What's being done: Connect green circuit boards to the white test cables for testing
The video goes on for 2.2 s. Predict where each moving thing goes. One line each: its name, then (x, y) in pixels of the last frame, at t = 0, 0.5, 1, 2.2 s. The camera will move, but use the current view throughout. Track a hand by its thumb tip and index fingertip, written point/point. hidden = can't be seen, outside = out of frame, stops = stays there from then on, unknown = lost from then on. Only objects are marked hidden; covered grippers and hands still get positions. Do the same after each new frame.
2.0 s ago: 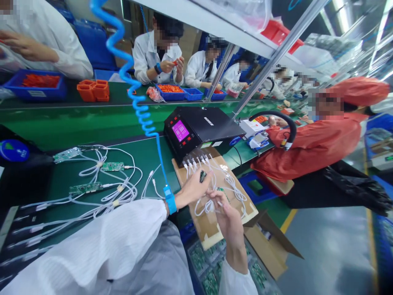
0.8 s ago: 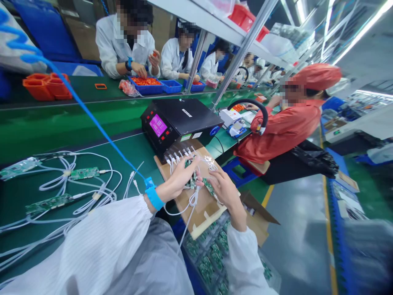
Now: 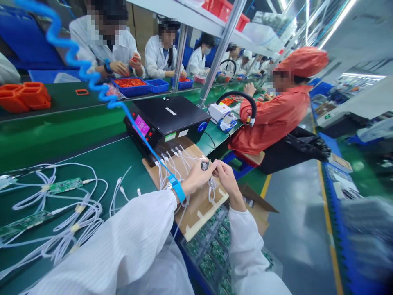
small stack of green circuit boards: (204, 166) (205, 168) (195, 165) (206, 217)
white test cable: (212, 188) (206, 191) (207, 180) (207, 180)
left hand: (217, 162)/(211, 165) (215, 165)/(212, 169) (204, 159)/(202, 163) (222, 212)/(214, 212)
right hand: (215, 161)/(217, 171) (213, 165)/(212, 172) (212, 177)/(215, 182) (226, 238)/(203, 208)

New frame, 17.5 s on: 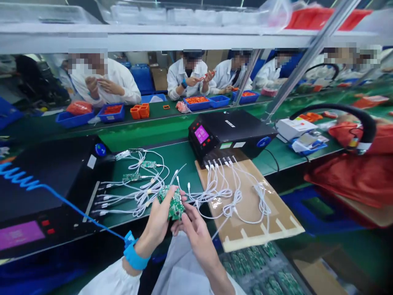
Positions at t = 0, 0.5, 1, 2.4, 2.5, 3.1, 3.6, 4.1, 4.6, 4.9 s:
bunch of green circuit boards: (172, 202) (189, 191) (182, 186) (159, 205) (163, 198) (162, 164) (158, 163) (157, 155) stops
white test cable: (200, 197) (200, 197) (200, 197) (200, 197) (200, 197) (200, 197) (173, 200) (170, 199) stops
left hand: (179, 187)/(180, 189) (189, 176)/(188, 180) (191, 180)/(189, 180) (171, 205)/(174, 203) (168, 199)/(177, 192) (162, 153)/(169, 157) (163, 158)/(160, 155) (166, 150)/(163, 153) stops
right hand: (182, 214)/(178, 205) (196, 202)/(196, 197) unknown

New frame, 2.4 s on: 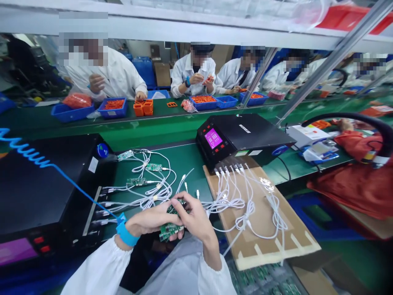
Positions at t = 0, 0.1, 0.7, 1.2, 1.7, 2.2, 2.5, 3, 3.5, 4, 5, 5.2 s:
bunch of green circuit boards: (172, 221) (175, 211) (172, 171) (167, 169) (166, 160) (166, 160) (166, 159) (167, 160) (170, 160) (173, 161) (177, 161) (177, 161)
white test cable: (212, 206) (212, 206) (212, 206) (179, 206) (178, 207) (178, 207) (178, 207) (177, 208) (175, 207) stops
thin grey-white cable: (186, 176) (186, 176) hidden hidden hidden hidden hidden hidden (186, 184) (188, 179) (185, 184) (185, 184)
left hand: (187, 222)/(188, 218) (183, 216)/(190, 204) (173, 160)/(181, 163) (172, 163)/(170, 160) (176, 155)/(173, 158) (178, 154)/(174, 156) (177, 154)/(174, 155) (179, 157)/(175, 159) unknown
right hand: (173, 198)/(171, 201) (179, 193)/(178, 199) (191, 167)/(181, 169) (183, 177)/(187, 176) (182, 172)/(182, 171) (179, 175)/(177, 172) (179, 174)/(176, 172) (176, 174)/(177, 172) (185, 170)/(187, 171) (191, 160)/(190, 157) stops

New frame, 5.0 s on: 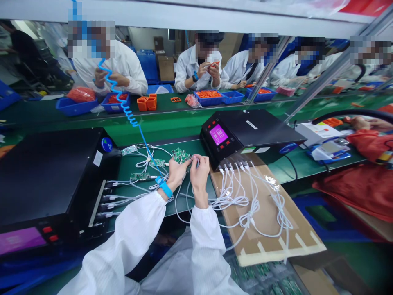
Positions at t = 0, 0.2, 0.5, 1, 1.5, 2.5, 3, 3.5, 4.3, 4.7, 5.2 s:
bunch of green circuit boards: (181, 157) (181, 157) (182, 157) (182, 157) (184, 155) (187, 164) (188, 159) stops
thin grey-white cable: (189, 180) (189, 180) (188, 181) (188, 181) (190, 182) (189, 189) stops
white test cable: hidden hidden hidden hidden (223, 200) (199, 210) (202, 189) stops
right hand: (196, 157)/(193, 156) (196, 157)/(193, 156) (196, 157)/(193, 156) (197, 157)/(194, 156) (198, 155)/(193, 155) (195, 192)/(194, 187) (201, 180)/(200, 176) (200, 179)/(197, 178) stops

